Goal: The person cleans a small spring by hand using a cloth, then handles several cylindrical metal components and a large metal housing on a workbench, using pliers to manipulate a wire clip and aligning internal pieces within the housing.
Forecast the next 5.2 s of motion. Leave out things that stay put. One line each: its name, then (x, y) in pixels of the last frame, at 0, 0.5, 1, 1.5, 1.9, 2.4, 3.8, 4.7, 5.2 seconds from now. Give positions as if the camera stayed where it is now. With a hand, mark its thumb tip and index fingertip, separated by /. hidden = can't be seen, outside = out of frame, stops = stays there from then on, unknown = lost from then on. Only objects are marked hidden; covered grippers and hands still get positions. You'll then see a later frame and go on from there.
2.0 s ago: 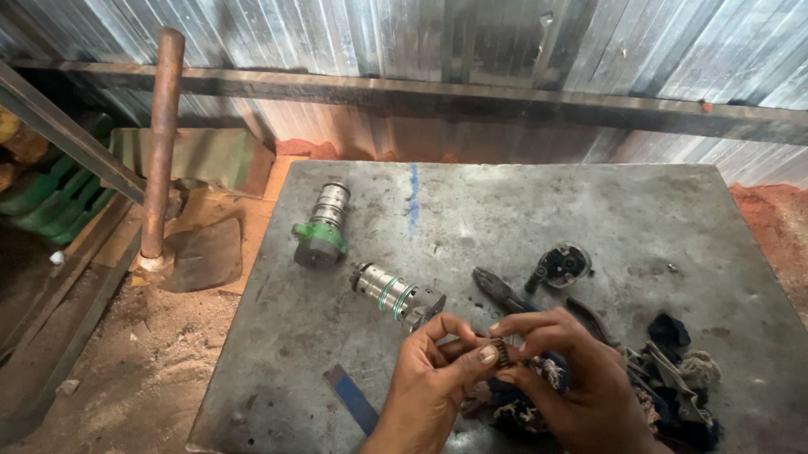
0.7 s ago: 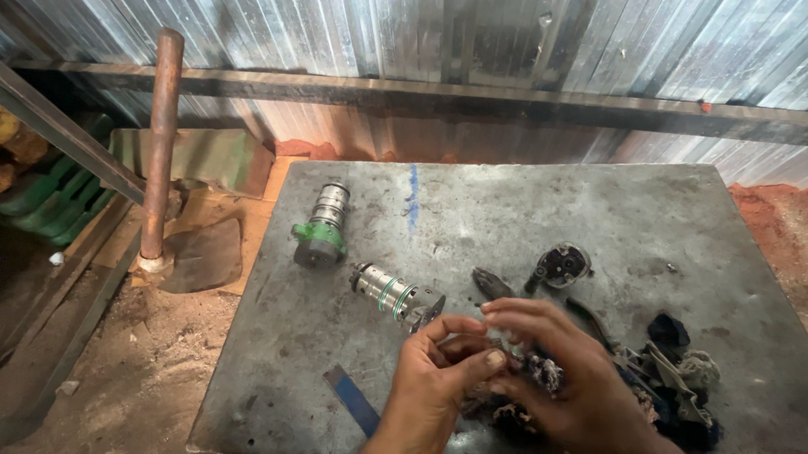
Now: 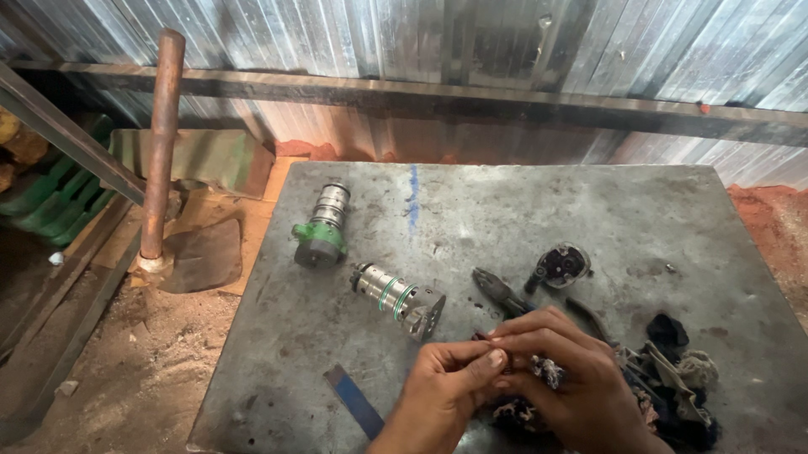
right hand: (498, 378)/(499, 346) (510, 368)/(514, 355) (497, 383)/(493, 338) (506, 372)/(508, 354) (503, 382)/(496, 342) (500, 375)/(502, 347) (502, 373)/(503, 351) (495, 376)/(491, 336) (500, 374)/(500, 352)

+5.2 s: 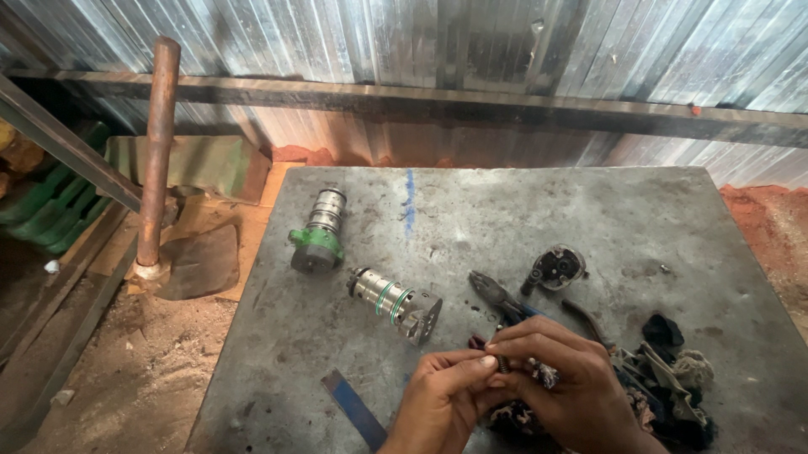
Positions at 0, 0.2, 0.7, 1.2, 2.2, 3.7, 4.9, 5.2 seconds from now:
dark frayed rag: (516, 420) (516, 420) (516, 420) (516, 420) (516, 420) (516, 420) (571, 443) (570, 445)
left hand: (485, 359)/(504, 360) (484, 363)/(505, 364) (482, 354)/(500, 354) (485, 359)/(505, 364) (432, 323)/(438, 312) (469, 349)/(471, 331) (466, 363)/(468, 351) (464, 365)/(468, 350)
right hand: (496, 376)/(497, 354) (499, 375)/(502, 360) (494, 384)/(488, 341) (489, 383)/(495, 357) (484, 364)/(480, 328) (537, 290)/(551, 260) (574, 438)/(562, 425) (570, 439)/(560, 428)

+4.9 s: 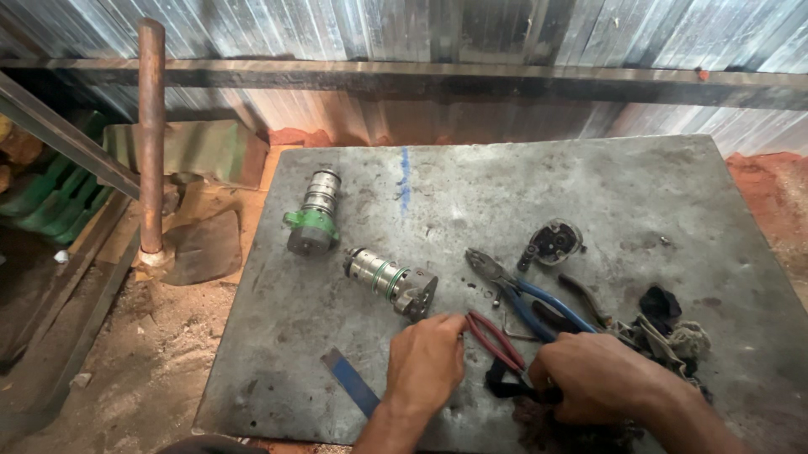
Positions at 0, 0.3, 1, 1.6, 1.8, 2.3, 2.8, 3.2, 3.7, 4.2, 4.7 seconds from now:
short silver valve piece: hidden hidden hidden (440, 302) (447, 304) (454, 308) (455, 308) (432, 295) (437, 325) (429, 328) (420, 331)
left hand: (461, 341)/(463, 330) (459, 343)/(463, 328) (425, 351)/(437, 342) (426, 299)/(431, 287) (430, 298)/(430, 290) (438, 304)/(432, 297) (439, 305)/(434, 297) (420, 296)/(413, 284) (434, 304)/(432, 298) (460, 317)/(463, 322) (452, 308)/(453, 315)
right hand: (567, 411)/(555, 399) (563, 413)/(553, 402) (473, 349)/(465, 308) (508, 309)/(507, 285) (482, 333)/(484, 313) (478, 332)/(476, 311) (479, 334)/(477, 312) (472, 344)/(471, 325) (469, 373)/(461, 356) (484, 336)/(472, 306) (547, 259)/(546, 249)

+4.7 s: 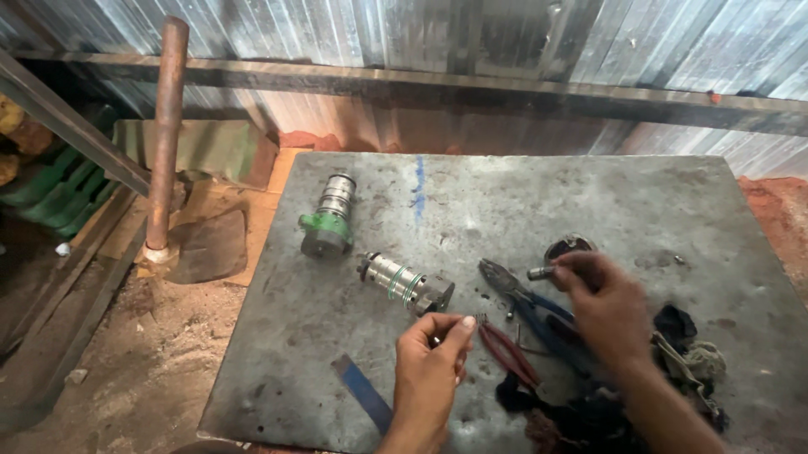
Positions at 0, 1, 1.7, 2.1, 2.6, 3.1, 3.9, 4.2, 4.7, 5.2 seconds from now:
short silver valve piece: (436, 340) (405, 330) (418, 335) (435, 338) (466, 347) (467, 329) (472, 340) (472, 342) (469, 342) (459, 312)
left hand: (469, 319)/(470, 326) (407, 293)/(412, 288) (421, 299)/(428, 298) (430, 308)/(438, 305) (459, 326)/(468, 322) (453, 319)/(464, 315) (458, 324)/(476, 339) (458, 324)/(476, 340) (455, 322)/(471, 339) (450, 320)/(461, 305)
right hand: (563, 273)/(562, 264) (596, 263)/(590, 258) (552, 288)/(546, 279) (523, 301)/(520, 284) (488, 336)/(491, 322) (490, 343)/(492, 328) (487, 347)/(487, 329) (489, 349)/(484, 330) (491, 355)/(484, 334) (571, 289)/(568, 278)

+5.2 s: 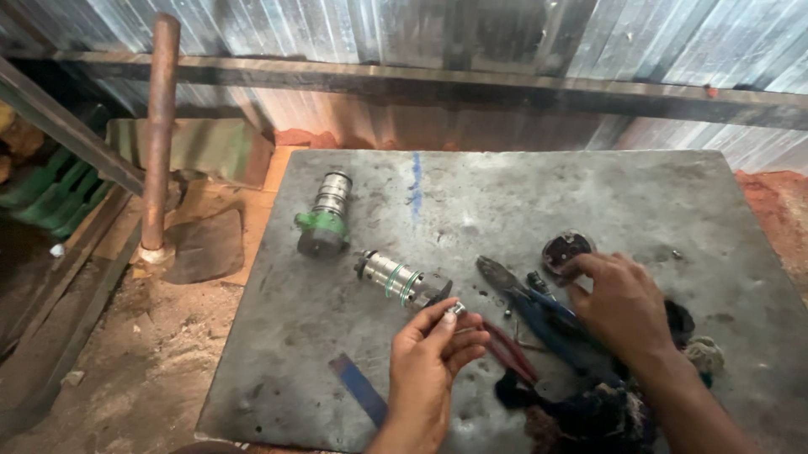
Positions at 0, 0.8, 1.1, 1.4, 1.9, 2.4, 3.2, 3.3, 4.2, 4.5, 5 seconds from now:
short silver valve piece: (456, 309) (486, 331) (487, 331) (490, 326) (523, 293) (503, 311) (488, 314) (488, 314) (488, 314) (488, 314) hidden
slim metal spool with green rings: (537, 282) (537, 282) (537, 282) (537, 282) (537, 282) (537, 282) (537, 282) hidden hidden hidden (517, 272)
left hand: (447, 316)/(459, 302) (477, 315)/(491, 333) (480, 313)/(489, 339) (440, 297)/(463, 321) (458, 316)/(459, 295) (483, 354)/(469, 338) (473, 360)/(469, 346) (476, 360)/(471, 344) (506, 406)/(488, 372) (506, 401)/(486, 373) (505, 355)/(470, 287)
right hand: (569, 285)/(566, 274) (479, 356)/(472, 309) (488, 344)/(476, 314) (491, 337)/(483, 311) (522, 307)/(522, 297) (505, 322)/(507, 303) (498, 320)/(493, 296) (521, 300)/(517, 278) (529, 277)/(525, 265) (529, 277)/(536, 267) (528, 243)/(530, 241)

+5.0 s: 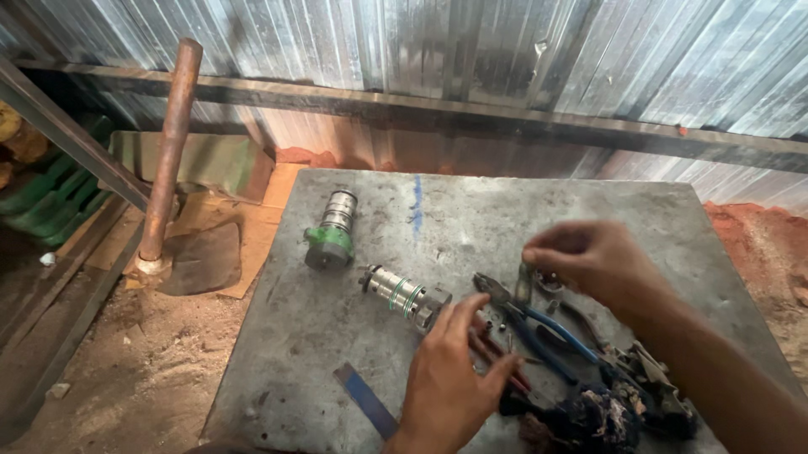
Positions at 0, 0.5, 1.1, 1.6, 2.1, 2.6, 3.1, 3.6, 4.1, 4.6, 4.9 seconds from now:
slim metal spool with green rings: (524, 282) (525, 354) (513, 334) (506, 335) (505, 338) (507, 341) (510, 345) (513, 349) hidden hidden hidden
dark frayed rag: (587, 420) (587, 420) (583, 431) (578, 412) (653, 391) (519, 360) (527, 363) (552, 319) (543, 328) (525, 315) (504, 347)
left hand: (515, 359)/(482, 296) (546, 391)/(525, 310) (541, 369)/(507, 300) (532, 369)/(498, 304) (530, 367)/(496, 307) (516, 384)/(503, 347) (544, 403)/(513, 346) (540, 383)/(495, 317) (567, 386)/(494, 301) (455, 318)/(476, 310) (476, 336)/(473, 296)
right hand: (533, 257)/(534, 255) (523, 328)/(522, 326) (605, 426)/(601, 408) (582, 423)/(590, 386) (669, 381)/(641, 366) (506, 383)/(519, 340) (532, 379)/(511, 343) (574, 301)/(552, 291) (547, 319)/(530, 314) (525, 364)/(521, 321) (486, 387)/(477, 347)

